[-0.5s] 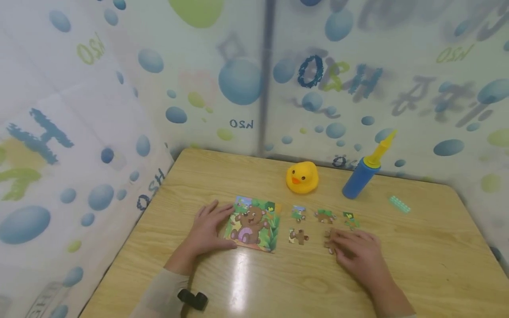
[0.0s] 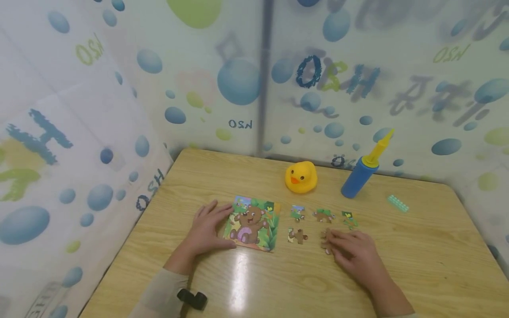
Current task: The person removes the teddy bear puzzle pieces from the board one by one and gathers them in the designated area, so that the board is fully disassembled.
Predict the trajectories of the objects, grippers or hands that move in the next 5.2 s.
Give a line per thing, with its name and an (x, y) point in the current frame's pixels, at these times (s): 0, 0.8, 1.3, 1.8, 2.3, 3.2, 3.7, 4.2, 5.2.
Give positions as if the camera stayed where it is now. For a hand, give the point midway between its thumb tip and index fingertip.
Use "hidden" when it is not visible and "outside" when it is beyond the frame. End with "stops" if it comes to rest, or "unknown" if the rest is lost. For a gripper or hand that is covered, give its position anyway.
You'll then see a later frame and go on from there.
puzzle piece with bear paw and green leaves: (269, 225) (269, 225) (269, 225) (269, 225) (268, 224) (268, 224) (268, 225) (271, 230) (324, 239)
right hand: (325, 244) (307, 243) (270, 240) (257, 233) (256, 231) (260, 224) (259, 229) (262, 233) (324, 250)

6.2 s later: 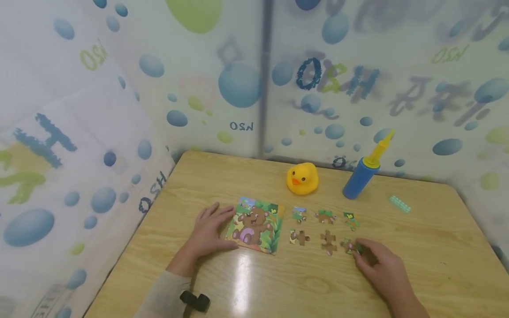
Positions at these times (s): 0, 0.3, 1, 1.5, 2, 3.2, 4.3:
right hand: (351, 249) (350, 250) (275, 251) (235, 242) (232, 226) (232, 234) (232, 236)

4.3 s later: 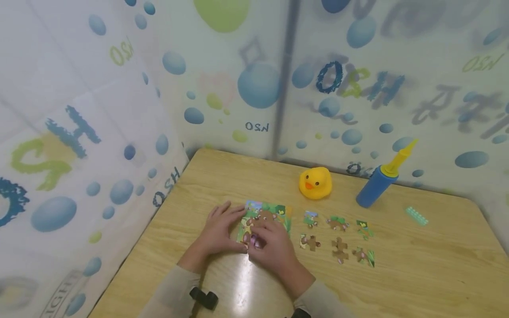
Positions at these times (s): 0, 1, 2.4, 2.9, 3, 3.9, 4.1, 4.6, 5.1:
corner puzzle piece with bear foot and yellow patch: (251, 239) (292, 260) (307, 270) hidden hidden hidden hidden hidden hidden
right hand: (243, 236) (289, 264) (302, 277) (282, 260) (277, 258) (256, 239) stops

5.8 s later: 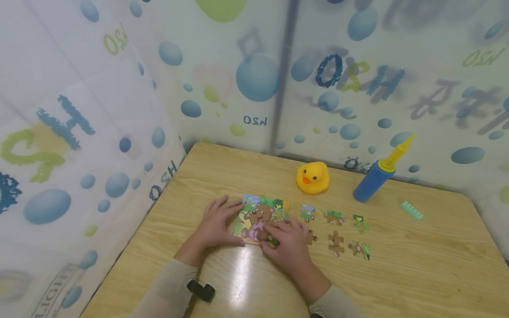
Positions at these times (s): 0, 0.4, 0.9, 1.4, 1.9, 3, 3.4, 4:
puzzle piece with purple and brown patches: (260, 232) (260, 232) (274, 242) (311, 258) (335, 269) stops
right hand: (257, 235) (258, 234) (274, 243) (310, 259) (333, 272) (315, 265) (281, 247) (264, 232)

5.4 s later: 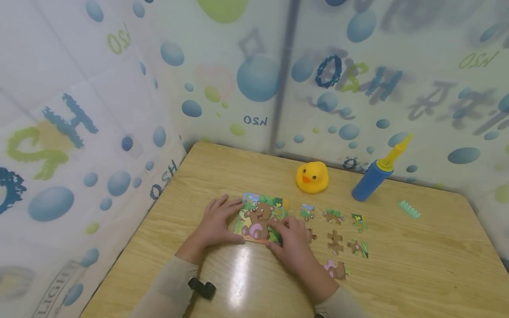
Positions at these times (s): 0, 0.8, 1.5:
green leafy corner puzzle piece: (275, 236) (277, 234) (328, 256)
right hand: (262, 233) (266, 233) (317, 254)

